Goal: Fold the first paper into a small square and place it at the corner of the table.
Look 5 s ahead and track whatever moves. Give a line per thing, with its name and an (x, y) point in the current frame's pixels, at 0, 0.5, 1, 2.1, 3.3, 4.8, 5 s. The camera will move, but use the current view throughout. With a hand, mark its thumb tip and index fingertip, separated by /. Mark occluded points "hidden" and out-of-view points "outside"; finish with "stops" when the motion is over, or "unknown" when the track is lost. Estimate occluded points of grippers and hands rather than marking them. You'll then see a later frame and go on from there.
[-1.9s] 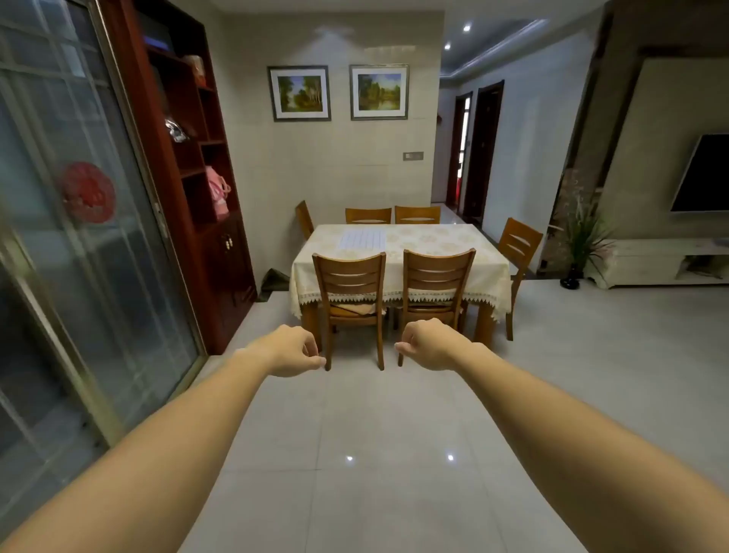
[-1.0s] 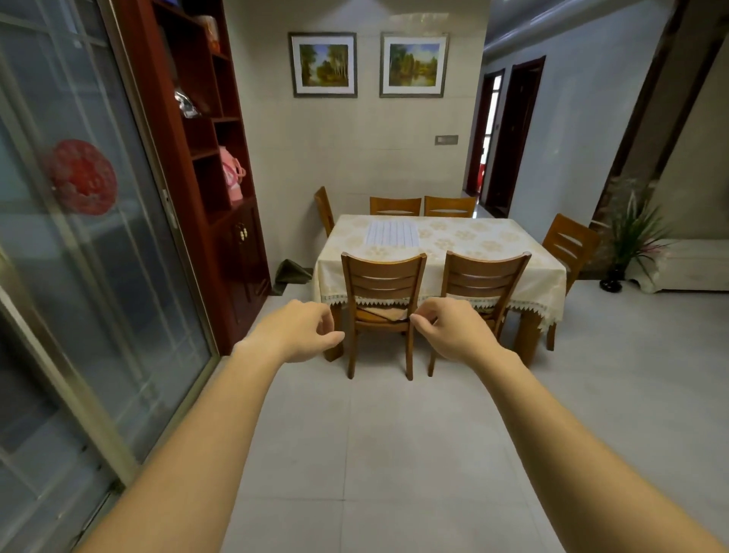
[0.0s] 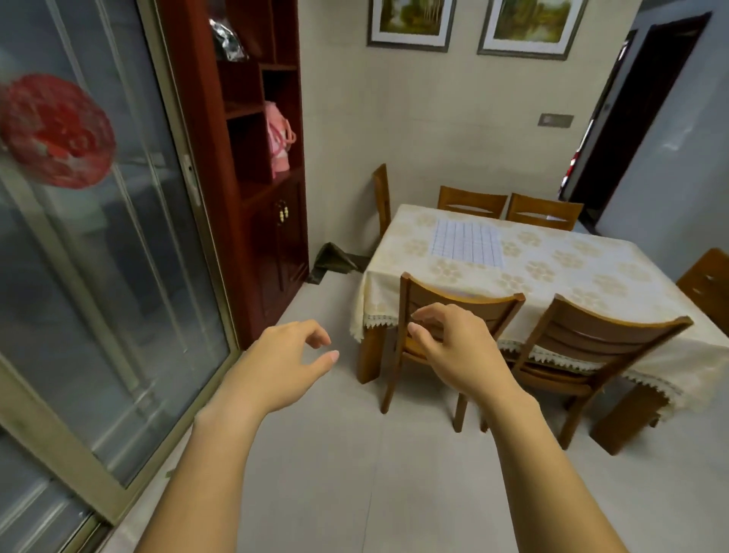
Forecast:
left hand: (337, 349)/(331, 340) (296, 252)/(295, 248) (301, 193)/(300, 191) (345, 162)/(347, 162) (448, 202)/(457, 205) (443, 228)/(456, 226) (438, 227)/(451, 226)
right hand: (410, 322)/(410, 314) (351, 236)/(358, 237) (336, 185)/(341, 185) (369, 163)/(373, 167) (455, 205)/(462, 212) (439, 233)/(451, 239) (436, 232)/(447, 239)

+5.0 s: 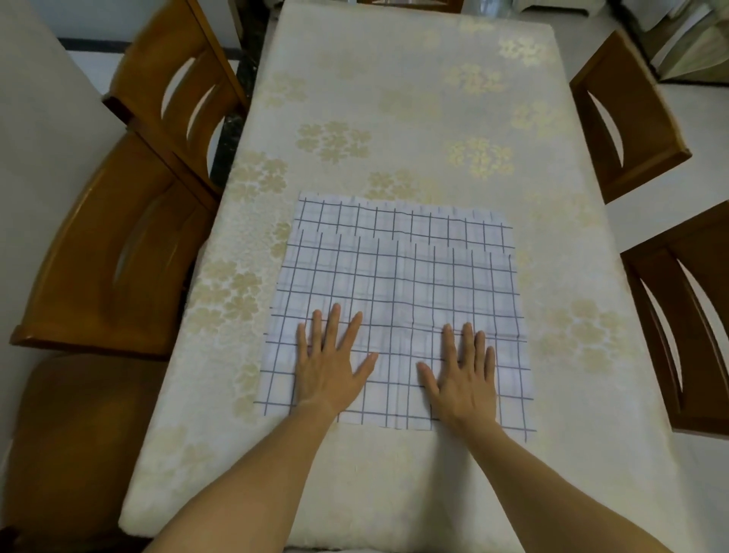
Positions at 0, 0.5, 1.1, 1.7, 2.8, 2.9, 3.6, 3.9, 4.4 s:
white grid-patterned paper: (398, 325) (398, 325) (412, 315) (420, 314) (388, 318) (372, 316) (347, 303) (343, 310) (340, 310)
left hand: (372, 352)/(351, 310) (386, 324)/(372, 284) (421, 325)/(411, 286) (421, 326)/(410, 285) (380, 312)/(389, 269) (369, 288)/(363, 256) (303, 267)/(307, 265) (288, 280)/(288, 277) (281, 296)/(281, 294)
right hand: (424, 362)/(453, 326) (480, 325)/(515, 313) (546, 317)/(547, 327) (546, 301)/(542, 306) (397, 266)/(400, 243) (378, 262)/(384, 238) (303, 284)/(309, 262) (343, 298)/(359, 264) (333, 318)/(348, 276)

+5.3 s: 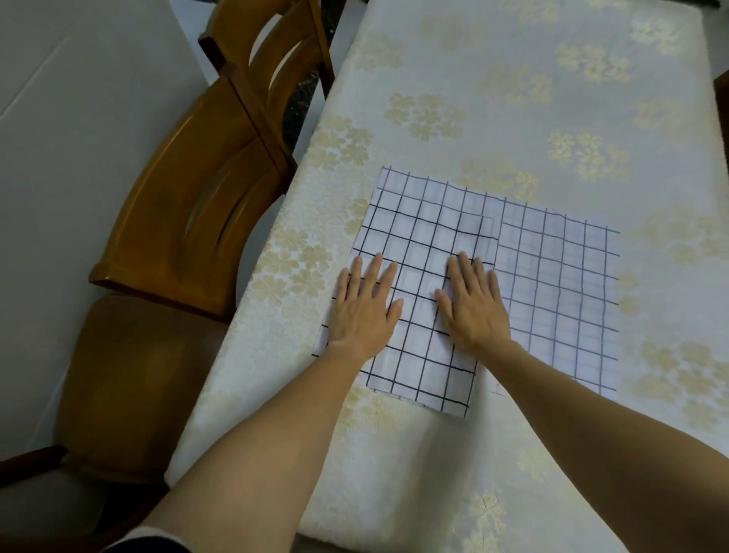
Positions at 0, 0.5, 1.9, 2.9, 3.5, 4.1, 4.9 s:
white grid-patterned paper: (412, 302) (412, 302) (412, 302) (477, 364) (465, 333) (472, 326) (466, 320)
left hand: (398, 299)/(389, 261) (477, 330)/(462, 281) (480, 363)/(470, 335) (468, 284)/(461, 280) (434, 255)/(430, 240) (423, 246)/(416, 239) (467, 290)/(463, 254)
right hand: (441, 290)/(454, 258) (476, 268)/(482, 244) (484, 301)/(507, 288) (523, 310)/(538, 313) (550, 301)/(558, 283) (565, 288)/(572, 279) (480, 298)/(493, 267)

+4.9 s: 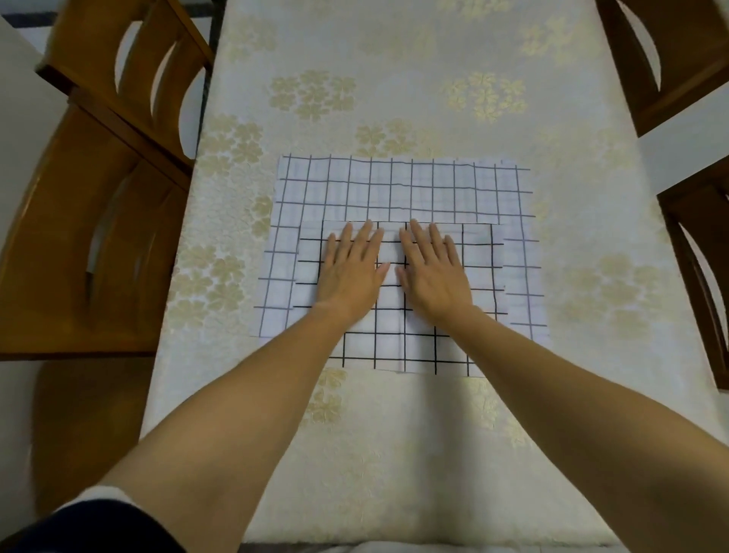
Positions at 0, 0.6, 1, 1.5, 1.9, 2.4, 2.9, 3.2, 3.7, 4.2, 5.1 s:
white grid-patterned paper: (400, 294) (400, 294) (400, 294) (400, 294) (400, 290) (400, 288) (400, 284) (393, 281) (337, 280) (341, 280) (347, 274)
left hand: (385, 262)/(374, 227) (388, 252)/(370, 215) (391, 248)/(378, 206) (395, 249)/(385, 211) (394, 252)/(381, 214) (394, 251)/(387, 213) (398, 258)/(393, 216) (398, 256)/(391, 213) (279, 189)/(311, 201) (302, 254)/(294, 244) (377, 237)/(411, 226)
right hand: (400, 266)/(407, 232) (417, 252)/(434, 220) (417, 246)/(435, 209) (446, 238)/(463, 213) (457, 221)/(481, 233) (489, 261)/(489, 279) (485, 243)/(486, 261) (442, 236)/(446, 256) (334, 230)/(336, 211) (377, 282)/(372, 256) (393, 265)/(397, 271)

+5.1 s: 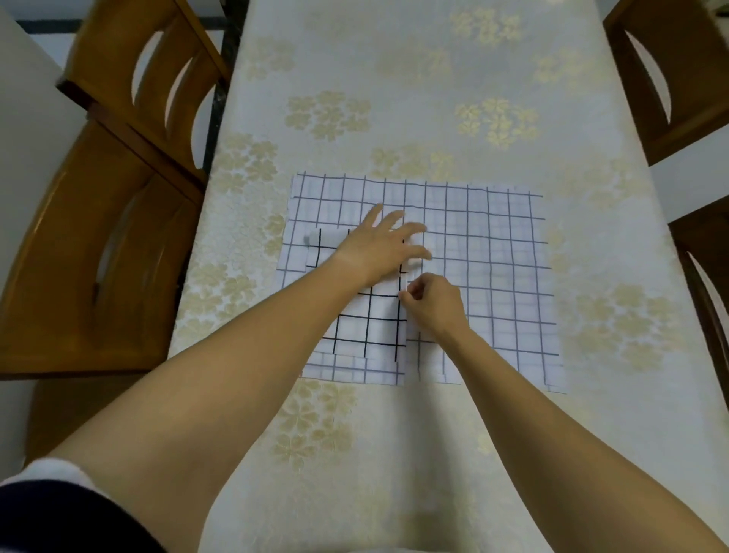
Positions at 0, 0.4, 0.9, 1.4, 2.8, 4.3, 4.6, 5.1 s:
white grid-patterned paper: (359, 296) (399, 303) (411, 302) (404, 302) stops
left hand: (390, 260)/(425, 250) (395, 234)/(385, 236) (351, 246)/(343, 231) (377, 288)/(376, 253) (404, 299)/(391, 249) (400, 289)/(372, 243) (392, 288)/(374, 245) (374, 294)/(349, 245)
right hand: (406, 289)/(410, 295) (434, 262)/(436, 264) (483, 246)/(495, 231) (402, 292)/(410, 260) (462, 257)/(470, 274) (437, 265)/(455, 233) (394, 286)/(396, 254) (416, 281)/(444, 245)

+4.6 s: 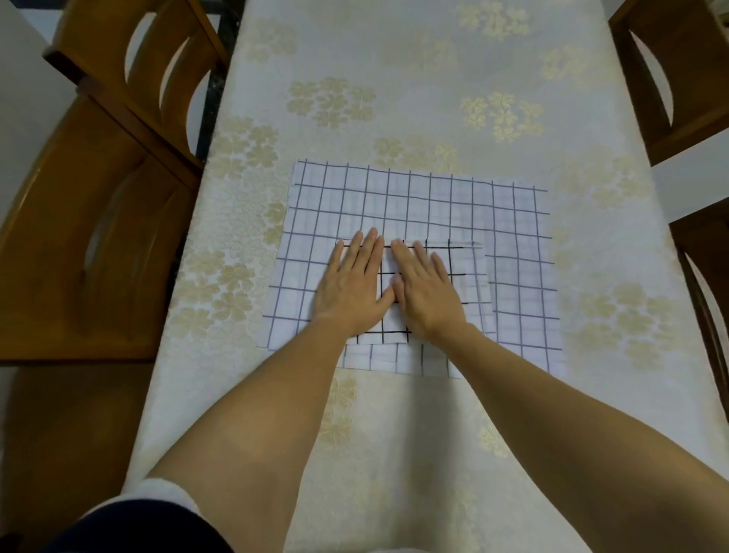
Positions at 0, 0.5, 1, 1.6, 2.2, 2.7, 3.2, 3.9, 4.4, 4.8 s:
white grid-patterned paper: (408, 293) (408, 293) (402, 293) (408, 293) (407, 294) (395, 292) (403, 289) (390, 288) (345, 289) (344, 293)
left hand: (395, 281)/(377, 235) (377, 286)/(351, 235) (376, 290)/(359, 239) (368, 279)/(359, 238) (385, 297)/(387, 258) (387, 297)/(386, 253) (384, 309)/(388, 265) (395, 309)/(390, 263) (331, 217)/(341, 233) (326, 232)/(305, 236)
right hand: (397, 278)/(399, 245) (419, 274)/(448, 238) (433, 250)/(450, 243) (475, 255)/(481, 272) (460, 284)/(475, 293) (441, 259)/(444, 278) (437, 257)/(471, 248) (442, 258)/(451, 277) (376, 274)/(372, 246) (360, 256)/(377, 232)

